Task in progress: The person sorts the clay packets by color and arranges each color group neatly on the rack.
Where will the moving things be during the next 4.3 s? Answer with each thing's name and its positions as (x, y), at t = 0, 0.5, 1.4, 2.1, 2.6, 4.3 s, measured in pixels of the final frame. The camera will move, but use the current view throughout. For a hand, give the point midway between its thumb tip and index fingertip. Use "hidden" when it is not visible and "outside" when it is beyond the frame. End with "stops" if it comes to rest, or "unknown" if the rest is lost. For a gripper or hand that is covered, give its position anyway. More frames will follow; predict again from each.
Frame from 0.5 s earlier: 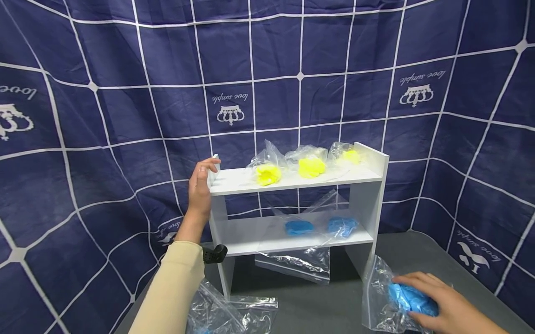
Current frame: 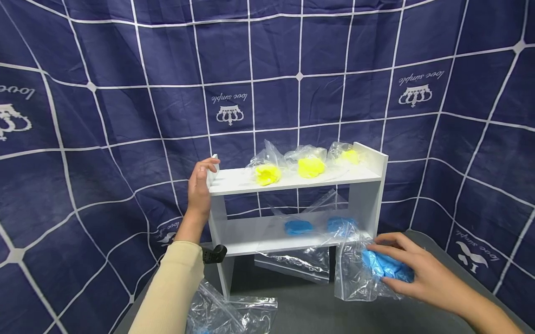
large blue clay packet in clear bag: (385, 265) (350, 234) (317, 218) (316, 220) (321, 221) (321, 221)
right hand: (375, 268) (343, 233) (312, 218) (305, 221) (282, 257) unknown

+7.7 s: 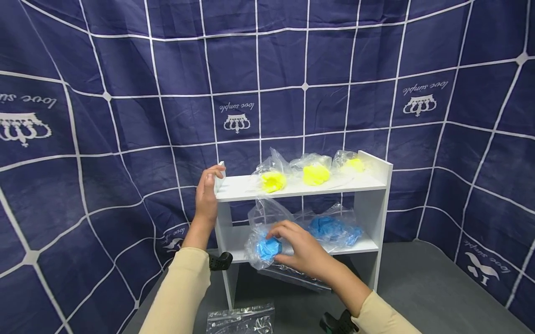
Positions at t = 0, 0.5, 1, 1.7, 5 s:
right hand: (267, 253) (257, 244) (257, 246) (251, 261) outside

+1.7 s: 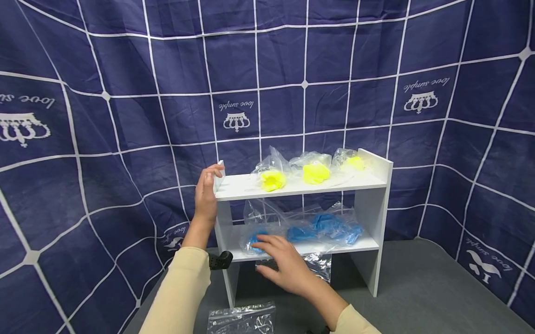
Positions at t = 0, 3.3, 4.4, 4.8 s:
blue clay packet in clear zip bag: (242, 321) (231, 329) (285, 240) (294, 219)
right hand: (250, 260) outside (283, 245) (291, 220)

